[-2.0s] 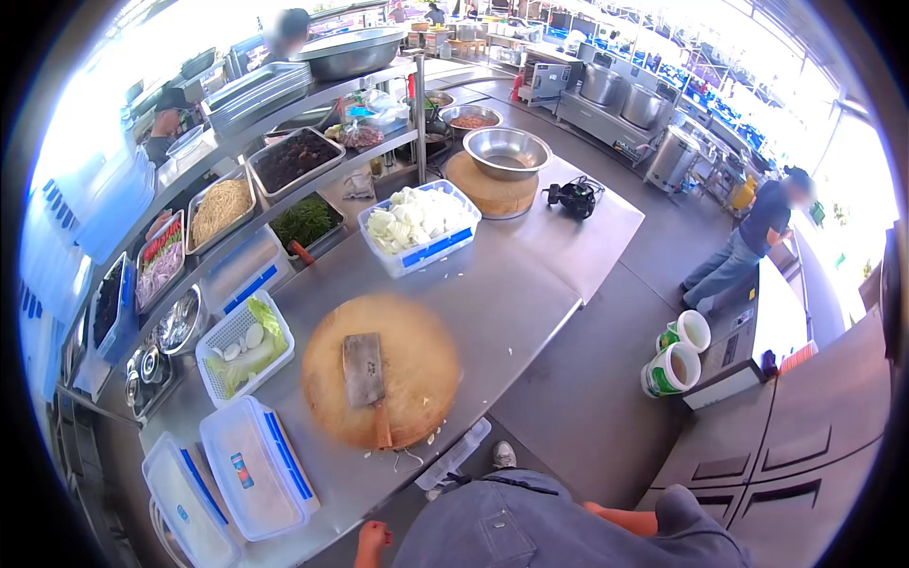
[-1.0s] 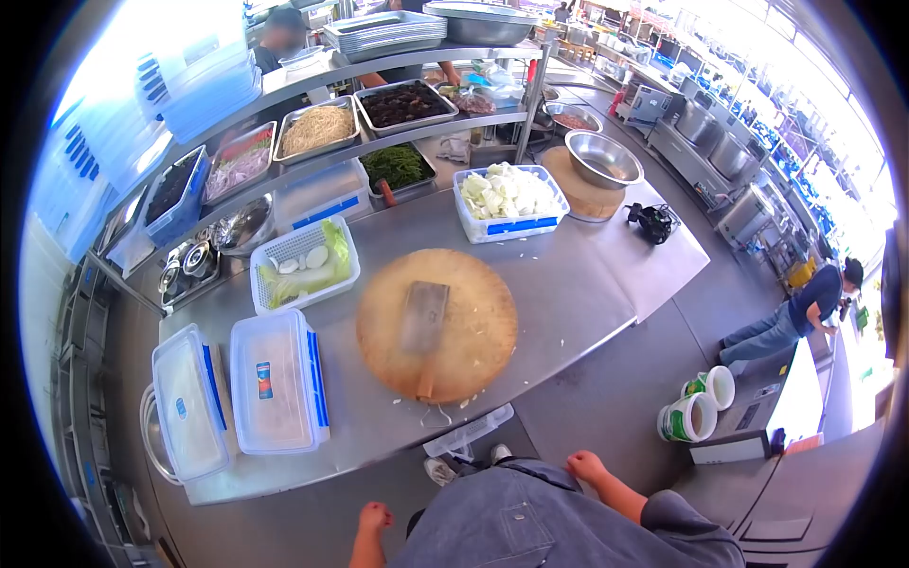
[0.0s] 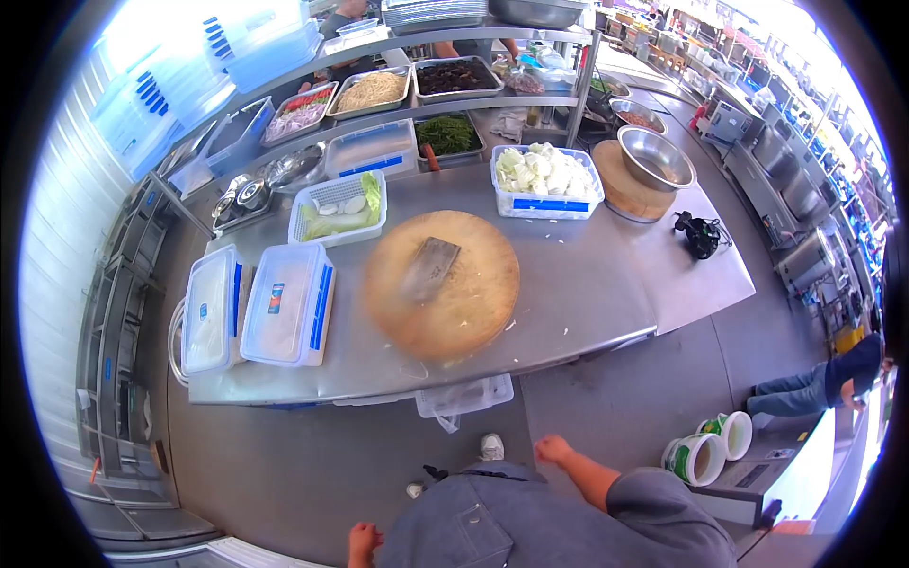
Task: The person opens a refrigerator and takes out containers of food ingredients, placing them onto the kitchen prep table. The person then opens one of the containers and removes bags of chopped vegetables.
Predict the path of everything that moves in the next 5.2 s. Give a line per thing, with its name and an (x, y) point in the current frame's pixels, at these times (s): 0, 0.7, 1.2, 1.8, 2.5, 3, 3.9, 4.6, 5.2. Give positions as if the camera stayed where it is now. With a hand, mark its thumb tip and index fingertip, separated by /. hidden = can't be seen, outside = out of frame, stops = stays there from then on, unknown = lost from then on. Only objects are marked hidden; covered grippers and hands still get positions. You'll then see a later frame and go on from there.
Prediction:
left hand: (371, 526)/(373, 527) (336, 562)/(340, 562) outside outside outside outside outside outside outside
right hand: (534, 445)/(536, 454) (439, 467)/(441, 468) (368, 450)/(373, 449) (277, 436)/(281, 436) (231, 455)/(238, 455) (225, 465)/(231, 464) (260, 427)/(266, 426) (234, 447)/(239, 446) (227, 445)/(232, 444)

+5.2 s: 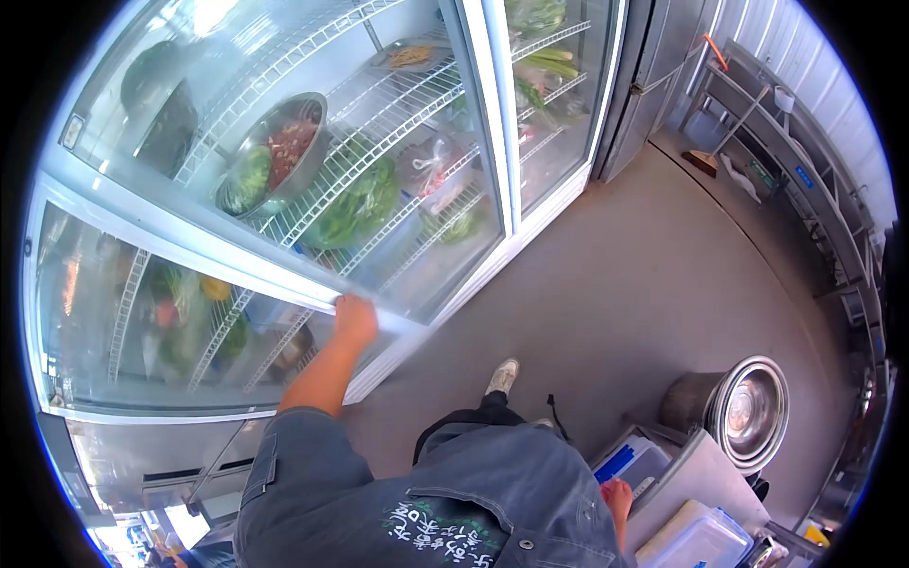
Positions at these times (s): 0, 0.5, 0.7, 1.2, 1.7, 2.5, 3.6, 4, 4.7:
glass refrigerator door: (334, 156) (396, 188) (486, 187) (654, 176) (628, 168) (661, 187) (656, 160) (661, 164) (665, 181)
clear lidded container with black and red label: hidden hidden hidden (421, 167) (421, 167) (430, 171) (444, 193) (448, 206) (448, 213)
left hand: (367, 314)/(363, 312) (522, 392)/(517, 384) (576, 441)/(574, 434) (460, 355)/(463, 355) (449, 206)/(455, 212) (449, 188)/(454, 188) (447, 214)/(454, 225) (448, 242)/(454, 248) (450, 256)/(455, 260)
right hand: (617, 477)/(612, 478) (592, 445)/(609, 400) (559, 445)/(595, 376) (656, 326)/(703, 300) (696, 308)/(711, 301) (722, 368)/(733, 379) (720, 309)/(724, 321) (722, 308)/(719, 316) (489, 238)/(510, 233)

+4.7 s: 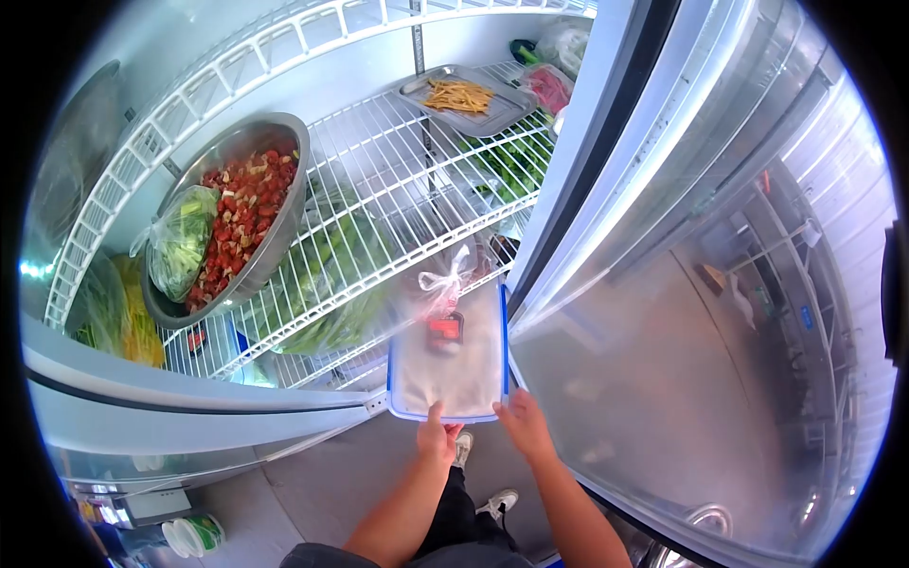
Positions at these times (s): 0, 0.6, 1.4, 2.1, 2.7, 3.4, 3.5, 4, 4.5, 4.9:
clear lidded container with black and red label: (446, 335) (447, 338) (470, 429) outside outside outside outside outside outside outside
left hand: (438, 403)/(443, 404) (365, 386)/(368, 389) (425, 425)/(425, 425) outside outside outside outside outside unknown
right hand: (496, 406)/(519, 392) (484, 370)/(508, 365) (515, 471)/(530, 477) outside outside unknown

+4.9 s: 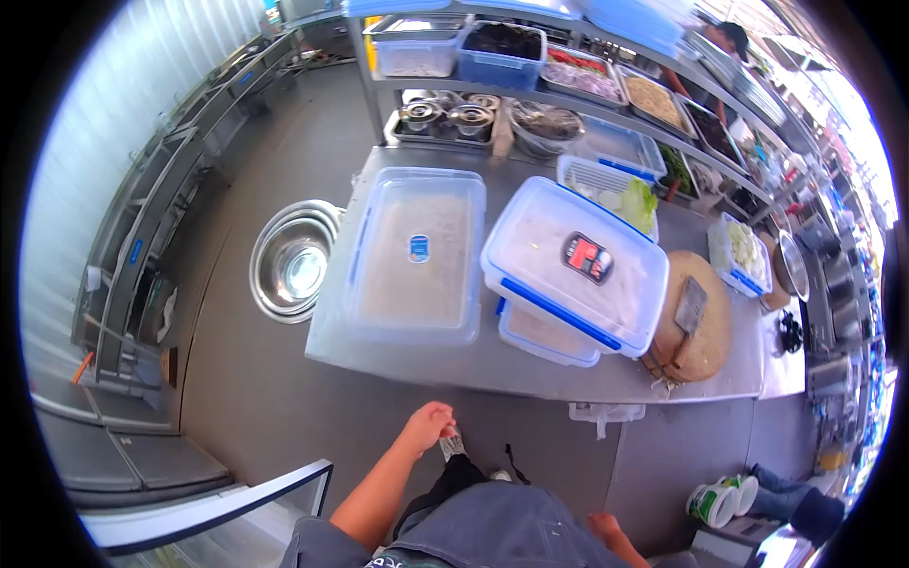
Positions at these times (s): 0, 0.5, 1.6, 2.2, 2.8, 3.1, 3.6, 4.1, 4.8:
left hand: (449, 413)/(454, 411) (385, 461)/(388, 461) outside outside outside outside outside outside outside
right hand: (589, 514)/(587, 521) (569, 416)/(567, 417) (500, 463)/(502, 459) (393, 484)/(399, 481) (404, 476)/(412, 471) (400, 484)/(408, 480) (402, 479)/(408, 473) outside outside

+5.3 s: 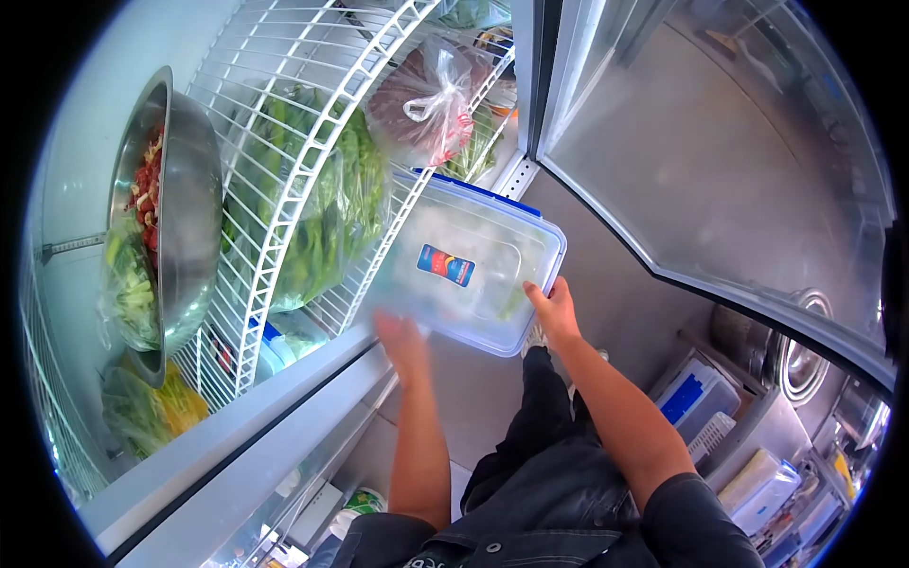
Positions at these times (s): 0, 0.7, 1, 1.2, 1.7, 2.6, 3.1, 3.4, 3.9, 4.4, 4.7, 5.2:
clear lidded container with blue and red label: (457, 266) (484, 268) (494, 271) (510, 285) (626, 371) outside outside outside outside outside stops
left hand: (403, 320)/(380, 312) (389, 261)/(376, 269) (400, 259)/(384, 262) (419, 274)/(404, 271) (574, 322)/(562, 325) outside outside outside outside outside outside outside
right hand: (527, 281)/(539, 290) (559, 278)/(567, 284) (571, 282)/(584, 287) (595, 300)/(612, 304) (687, 429)/(684, 431) outside outside outside outside outside outside outside

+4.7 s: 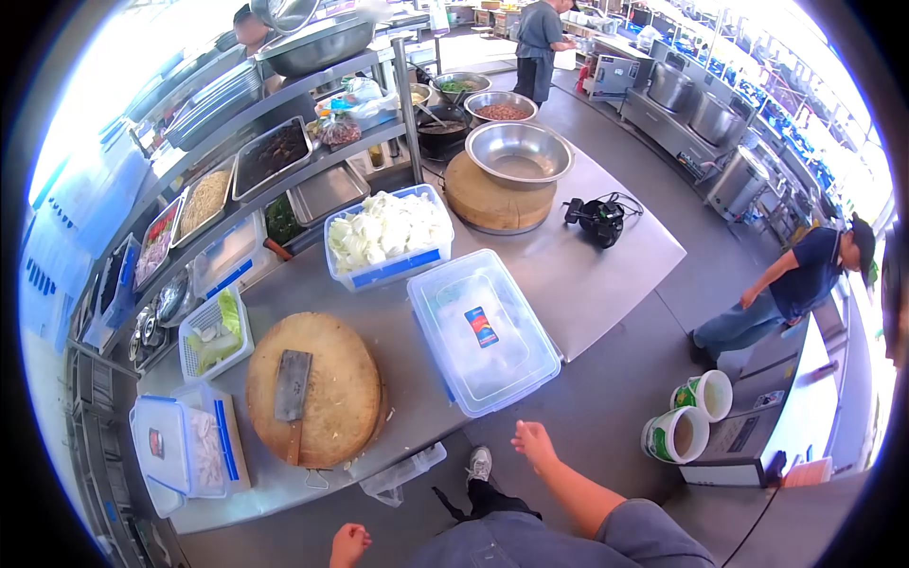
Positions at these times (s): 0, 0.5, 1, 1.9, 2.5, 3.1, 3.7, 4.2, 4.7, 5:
left hand: (362, 530)/(364, 529) outside outside outside outside outside outside outside outside outside
right hand: (519, 423)/(520, 428) (561, 524)/(565, 530) outside outside outside outside outside outside/(545, 563) outside outside

